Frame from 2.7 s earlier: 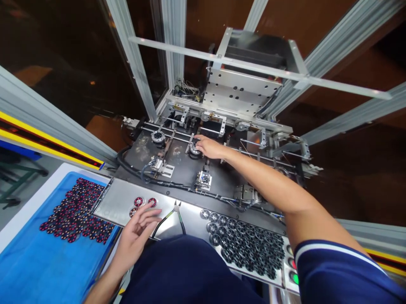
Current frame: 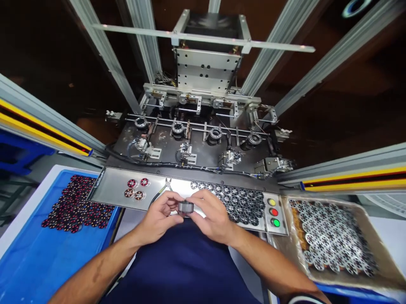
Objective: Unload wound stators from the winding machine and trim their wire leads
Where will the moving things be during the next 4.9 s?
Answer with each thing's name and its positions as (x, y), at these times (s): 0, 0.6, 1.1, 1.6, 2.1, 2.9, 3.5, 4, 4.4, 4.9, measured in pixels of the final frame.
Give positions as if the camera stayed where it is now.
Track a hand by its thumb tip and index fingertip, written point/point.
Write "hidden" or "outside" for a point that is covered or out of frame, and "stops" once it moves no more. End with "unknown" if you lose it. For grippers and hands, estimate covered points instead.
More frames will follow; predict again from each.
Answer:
dark ring-shaped stator core: (185, 207) (194, 218) (216, 134) stops
dark ring-shaped stator core: hidden hidden (195, 198) (194, 197) (172, 187) (173, 211) (227, 149) (256, 140) stops
left hand: (183, 213)/(183, 202) (189, 219)/(195, 200) (196, 204)/(202, 198) (195, 200)/(195, 199) (169, 191)/(171, 182) (170, 215)/(173, 200) (163, 201)/(163, 181) (151, 191)/(146, 180) stops
right hand: (190, 212)/(181, 198) (208, 218)/(204, 225) (219, 132)/(219, 137) (214, 136)/(214, 136) (230, 137)/(216, 135) (182, 222)/(167, 211) (236, 152)/(230, 156) (260, 140)/(258, 142) (253, 139)/(254, 136) (267, 154)/(254, 139)

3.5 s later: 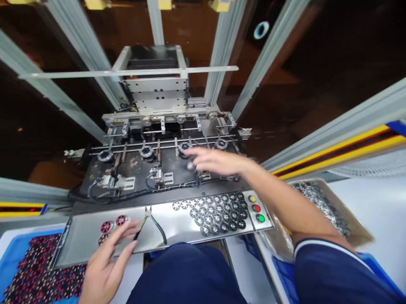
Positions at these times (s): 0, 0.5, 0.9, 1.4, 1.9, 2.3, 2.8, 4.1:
dark ring-shaped stator core: (192, 165) (222, 145) (221, 146) (221, 146) hidden hidden hidden (221, 145)
left hand: (133, 244)/(130, 220) (124, 233)/(118, 219) (126, 232)/(121, 219) (124, 231)/(121, 219) (122, 235)/(120, 221) (123, 230)/(121, 217) (115, 235)/(115, 224) (67, 219)/(57, 212)
right hand: (198, 168)/(194, 173) (225, 145)/(224, 147) (219, 145)/(219, 142) (233, 157)/(220, 145) (211, 151)/(193, 145) (199, 151)/(186, 151) (162, 152)/(146, 151) (255, 228)/(264, 213)

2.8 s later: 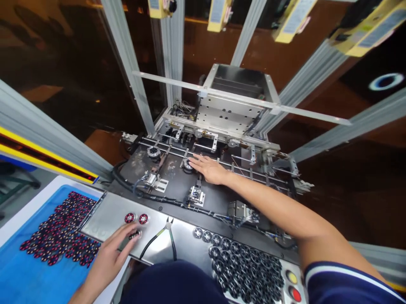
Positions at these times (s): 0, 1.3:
left hand: (136, 240)/(140, 226) (107, 202)/(101, 190)
right hand: (205, 172)/(189, 164) outside

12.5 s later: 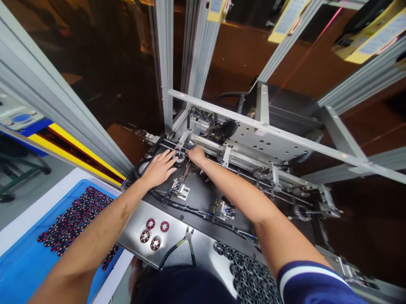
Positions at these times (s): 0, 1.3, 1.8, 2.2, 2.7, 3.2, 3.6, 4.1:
left hand: (175, 168)/(178, 159) (175, 171)/(183, 165) (199, 189)/(201, 176) (215, 190)/(219, 179) (211, 189)/(218, 177) (209, 191)/(218, 179) (249, 204)/(246, 192) (260, 214)/(266, 202)
right hand: (182, 152)/(185, 151) (246, 199)/(244, 199) (216, 185)/(217, 183) (218, 172)/(220, 170) (216, 168)/(217, 168) (262, 191)/(261, 188) (266, 197)/(267, 199) (259, 187)/(258, 186)

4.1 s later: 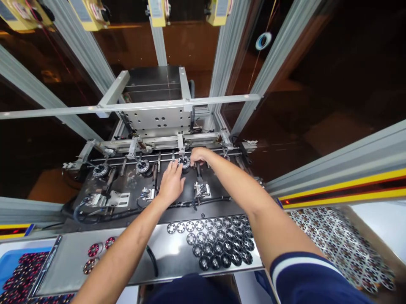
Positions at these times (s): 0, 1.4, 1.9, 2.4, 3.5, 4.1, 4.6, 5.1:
left hand: (183, 178)/(184, 165) (214, 175)/(227, 163) (216, 176)/(228, 161) (218, 177)/(228, 162) (221, 175)/(229, 158) (68, 301)/(70, 290) unknown
right hand: (184, 157)/(187, 156) (225, 158)/(227, 156) unknown

